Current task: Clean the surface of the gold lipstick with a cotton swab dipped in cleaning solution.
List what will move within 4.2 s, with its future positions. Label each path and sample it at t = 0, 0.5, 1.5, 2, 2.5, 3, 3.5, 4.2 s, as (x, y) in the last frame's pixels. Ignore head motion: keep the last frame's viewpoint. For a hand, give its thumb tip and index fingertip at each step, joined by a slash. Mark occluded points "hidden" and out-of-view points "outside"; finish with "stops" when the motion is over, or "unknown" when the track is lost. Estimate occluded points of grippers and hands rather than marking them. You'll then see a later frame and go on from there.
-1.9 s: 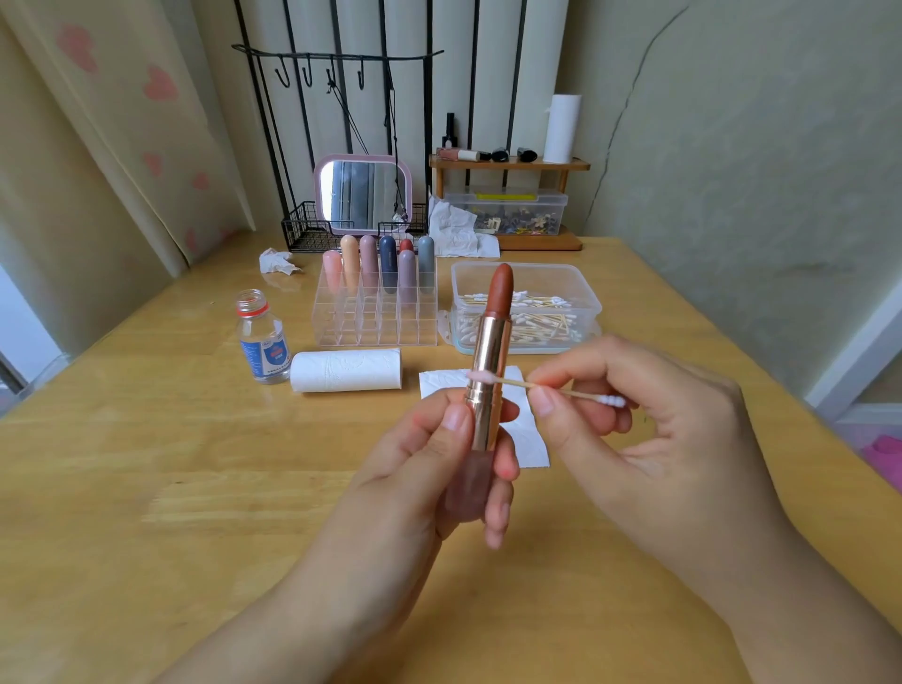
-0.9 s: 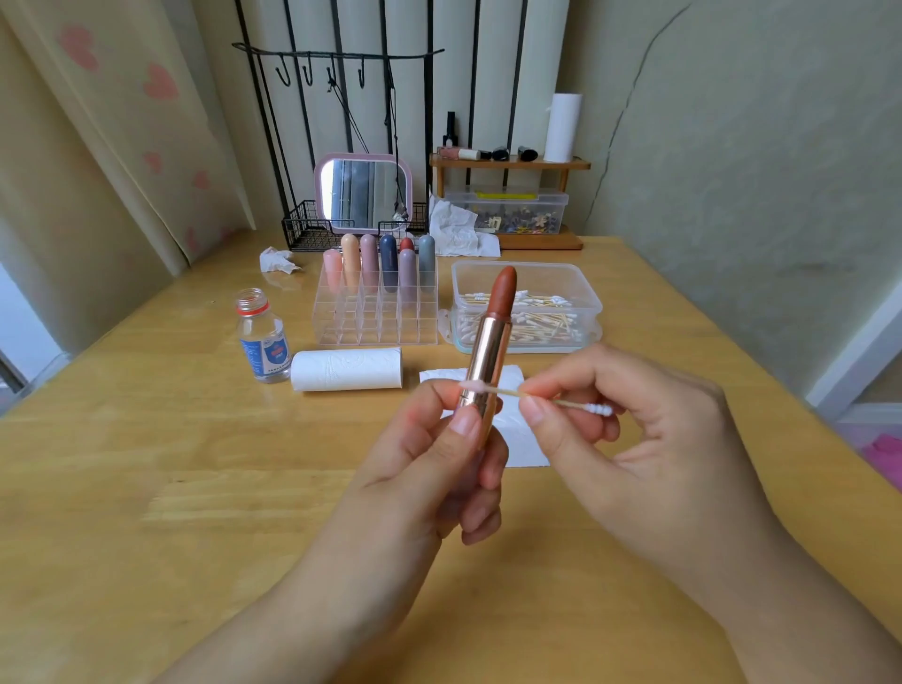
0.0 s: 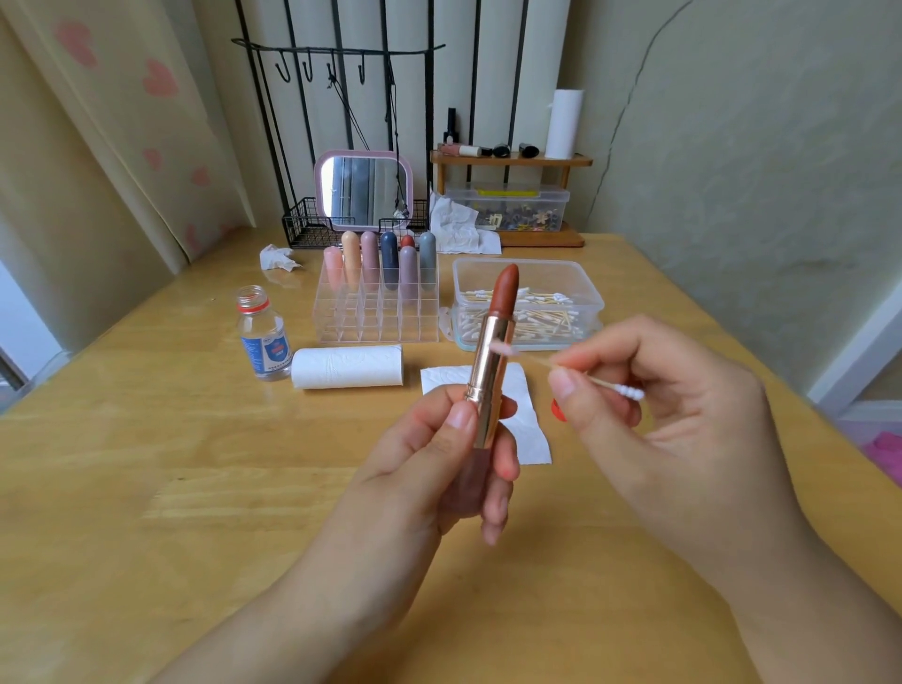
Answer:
gold lipstick: (481, 392) (480, 388) (460, 374) (480, 381) (465, 370) (473, 376) stops
cotton swab: (568, 371) (548, 398) (556, 402) (552, 404) (567, 404) (527, 402) (568, 380) (579, 392)
left hand: (486, 408)/(529, 422) (472, 406)/(532, 417) (481, 419)/(475, 406) (493, 419)/(492, 399) (501, 437)/(474, 396) (500, 429)/(456, 396) (472, 403)/(518, 403) (485, 431)/(480, 420)
right hand: (556, 373)/(556, 390) (539, 400)/(535, 415) (531, 411)/(539, 426) (536, 408)/(540, 430) (544, 406)/(554, 423) (507, 400)/(515, 430) (552, 387)/(550, 395) (559, 398)/(556, 409)

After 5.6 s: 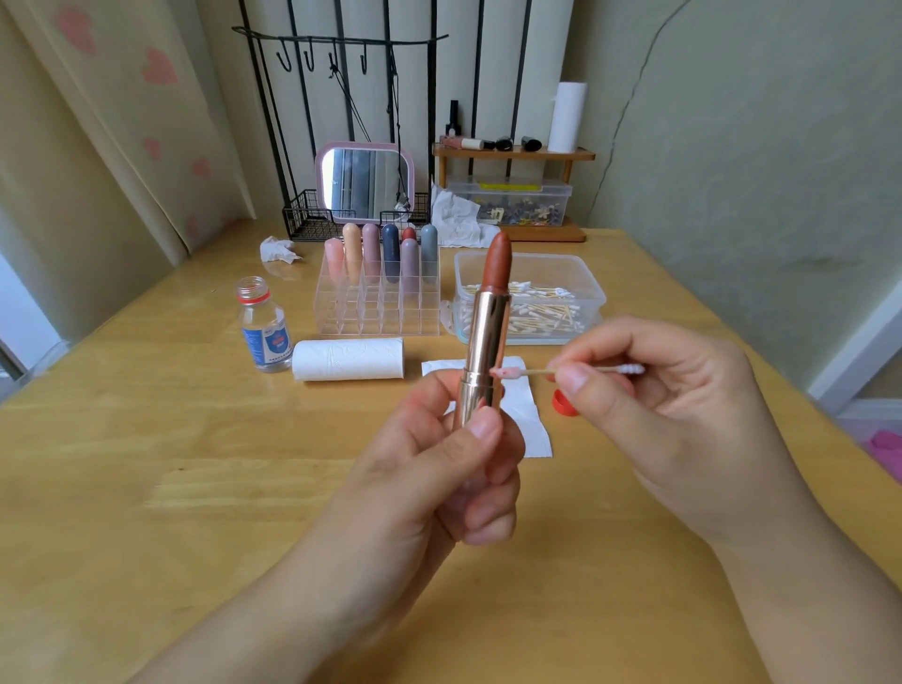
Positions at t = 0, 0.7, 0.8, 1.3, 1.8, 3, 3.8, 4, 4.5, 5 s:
gold lipstick: (481, 371) (481, 373) (482, 373) (479, 369) (484, 370) (481, 370) (493, 366) (461, 348) (378, 321) (388, 342)
cotton swab: (567, 371) (578, 374) (563, 379) (543, 391) (547, 389) (571, 375) (582, 377) (573, 368) (456, 407) (437, 419)
white tissue sheet: (520, 413) (520, 413) (520, 413) (520, 413) (520, 413) (520, 413) (520, 413) (520, 413) (520, 413) (464, 407)
left hand: (510, 427)/(514, 397) (501, 407)/(535, 391) (493, 418)/(519, 406) (507, 432)/(485, 406) (504, 420)/(508, 400) (498, 425)/(495, 411) (483, 391)/(553, 406) (471, 376)/(513, 385) (380, 347)/(382, 339) (387, 369)/(391, 369)
right hand: (562, 376)/(552, 392) (568, 381)/(555, 389) (555, 388)/(543, 396) (523, 393)/(526, 419) (527, 389)/(540, 429) (561, 378)/(550, 400) (570, 366)/(548, 387) (549, 359)/(553, 391) (451, 408)/(444, 414) (487, 353)/(483, 326)

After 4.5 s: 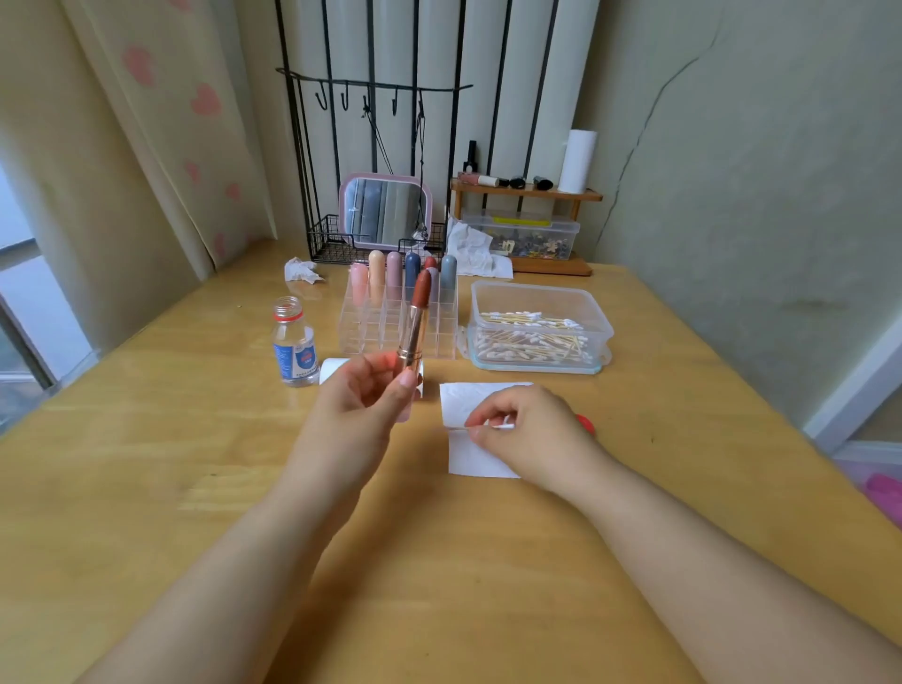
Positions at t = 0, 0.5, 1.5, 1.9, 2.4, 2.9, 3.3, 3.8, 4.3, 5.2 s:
gold lipstick: (410, 344) (413, 362) (440, 393) (444, 386) (476, 372) (499, 377) (477, 420) (457, 411) (452, 409) (491, 373)
cotton swab: (476, 427) (461, 444) stops
metallic pink-gold lipstick cap: hidden hidden (498, 397) (509, 355) (551, 369) (542, 401) (526, 421) (501, 427) (504, 431) (546, 399)
white tissue sheet: (476, 440) (497, 433) (495, 444) stops
left hand: (411, 369)/(413, 361) (412, 389)/(416, 389) (432, 406)/(444, 422) (435, 408)/(444, 418) (465, 398)/(501, 406) (486, 398)/(499, 411) (486, 407)/(497, 402) (473, 388)/(472, 388) (451, 373)/(469, 370) (434, 365)/(472, 389)
right hand: (469, 428)/(464, 434) (503, 378)/(499, 353) (502, 390)/(494, 370) (505, 367)/(496, 345) (515, 392)/(526, 376) (475, 408)/(486, 434) (454, 462)/(500, 485) (431, 463)/(478, 446) (427, 456)/(450, 444) (467, 398)/(460, 406)

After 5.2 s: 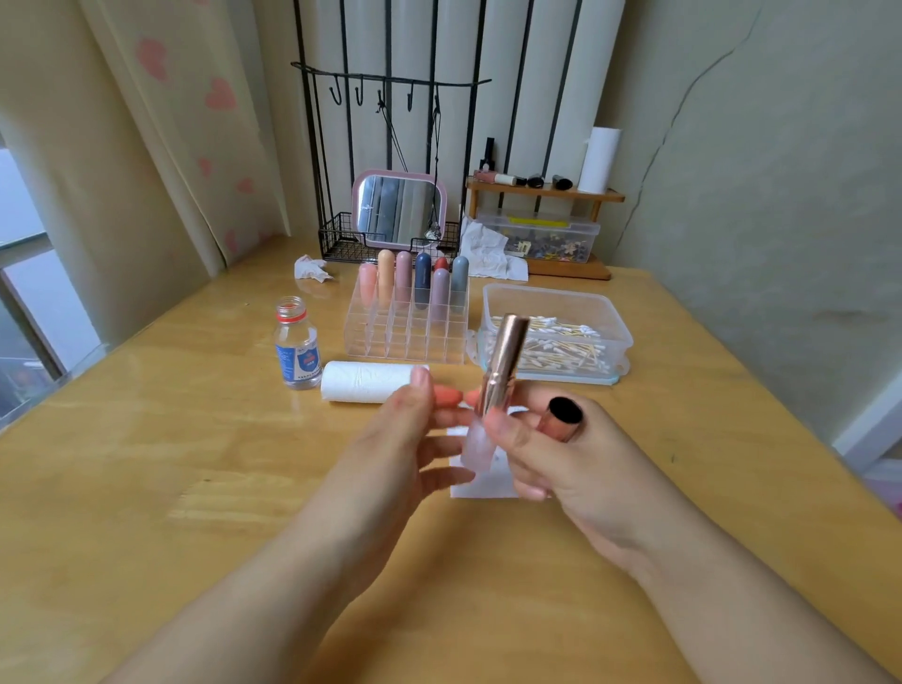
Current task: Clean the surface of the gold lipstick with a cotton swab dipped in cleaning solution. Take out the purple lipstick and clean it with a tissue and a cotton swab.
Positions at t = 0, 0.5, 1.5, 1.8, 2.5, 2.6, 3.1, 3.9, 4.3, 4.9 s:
gold lipstick: (496, 392) (488, 382) (437, 382) (367, 282) (354, 328) stops
metallic pink-gold lipstick cap: (557, 422) (588, 383) (485, 349) (391, 244) (355, 292) stops
purple lipstick: (438, 306) (438, 306) (438, 306) (438, 306) (438, 306) (438, 306) (435, 294) (427, 270) (456, 421) (463, 418)
purple lipstick cap: (440, 281) (440, 281) (440, 281) (440, 281) (440, 281) (440, 281) (441, 266) (443, 237) (486, 387) (585, 374)
left hand: (435, 376)/(477, 402) (479, 413)/(491, 432) (441, 378)/(447, 388) (318, 363)/(322, 345) (332, 379)/(334, 361) (332, 376)/(332, 359) (344, 384)/(344, 373) (362, 388)/(362, 374) (474, 429)/(467, 440) (462, 438)/(468, 436)
right hand: (470, 415)/(464, 422) (586, 373)/(575, 366) (463, 366)/(469, 344) (372, 254)/(386, 222) (349, 305)/(351, 263) (348, 309)/(354, 270) (413, 268)/(407, 267) (434, 235)/(437, 227) (465, 393)/(480, 382) (579, 365)/(576, 366)

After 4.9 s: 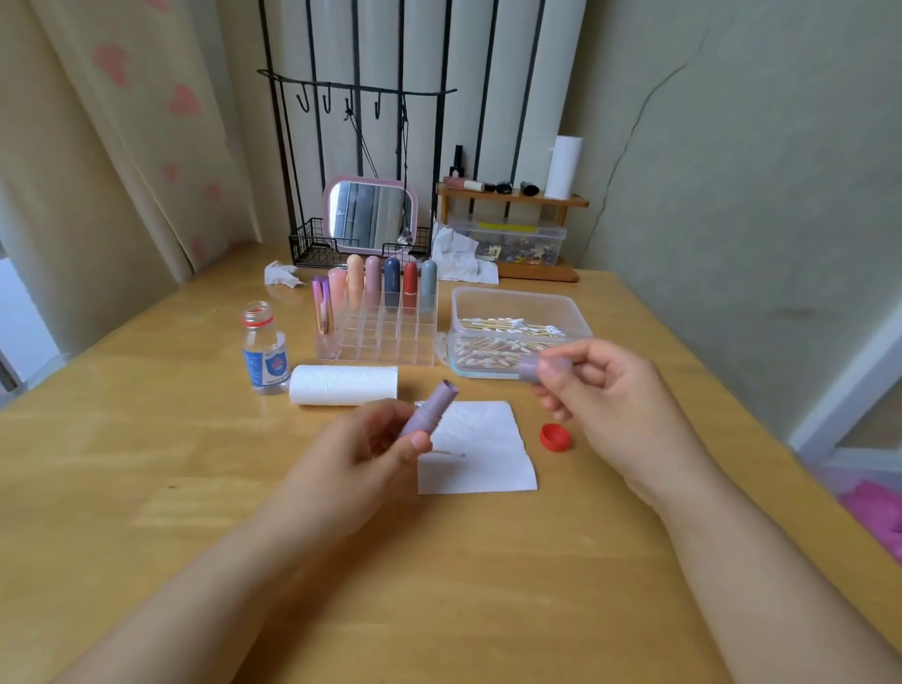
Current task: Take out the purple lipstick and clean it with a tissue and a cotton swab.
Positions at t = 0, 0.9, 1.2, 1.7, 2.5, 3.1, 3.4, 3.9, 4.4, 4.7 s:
purple lipstick: (427, 416) (416, 407) (417, 400) (426, 398) (403, 412) (399, 409) (412, 405) (403, 405) stops
purple lipstick cap: (541, 369) (480, 436) hidden hidden (477, 435) stops
left hand: (425, 434)/(433, 433) (415, 421)/(430, 407) (431, 415)/(426, 400) (410, 403)/(426, 377) (404, 400)/(433, 398) (391, 397)/(422, 394) (411, 398)/(439, 404) (403, 392)/(438, 396) (402, 396)/(436, 398) (405, 399)/(441, 407)
right hand: (536, 361)/(533, 363) (468, 436)/(469, 402) (437, 436)/(429, 418) (422, 430)/(421, 413) (419, 441)/(387, 445) (415, 427)/(367, 440) (410, 433)/(398, 436) (410, 426)/(391, 445) (418, 406)/(378, 440) (420, 428)/(387, 462)

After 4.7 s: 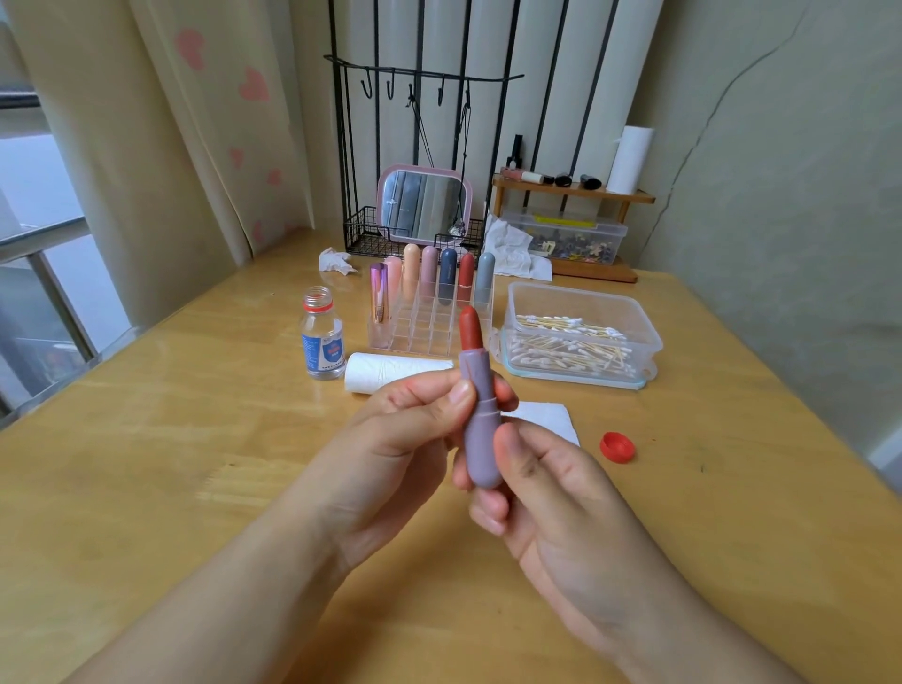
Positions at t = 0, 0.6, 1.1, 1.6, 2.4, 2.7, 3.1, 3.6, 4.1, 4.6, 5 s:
cotton swab: hidden (482, 449) (496, 453) (437, 430) (411, 440) stops
white tissue sheet: (547, 422) (547, 422) (547, 422) (547, 422) (547, 422) (547, 422) (593, 464) (667, 515) (607, 435) hidden hidden
purple lipstick: (481, 409) (547, 375) (544, 371) (543, 386) (596, 385) (610, 393) (601, 402) (559, 383) (529, 408) (519, 407) (511, 400)
purple lipstick cap: (541, 440) (541, 440) (541, 440) (541, 440) (558, 437) (536, 392) (530, 386) stops
left hand: (489, 398)/(518, 409) (455, 386)/(456, 373) (483, 430)/(495, 418) (434, 404)/(434, 407) (547, 434)/(535, 417) (526, 380)/(529, 383) (486, 406)/(525, 418) (522, 401)/(505, 372) (487, 394)/(523, 389) (524, 417)/(561, 421) (524, 411)/(561, 414)
right hand: (497, 430)/(458, 462) (530, 412)/(536, 401) (525, 403)/(529, 391) (525, 416)/(533, 411) (573, 416)/(584, 416) (589, 423)/(597, 424) (579, 434)/(588, 433) (541, 417)/(533, 420) (517, 446)/(527, 436) (513, 468)/(510, 446) (502, 471)/(506, 453)

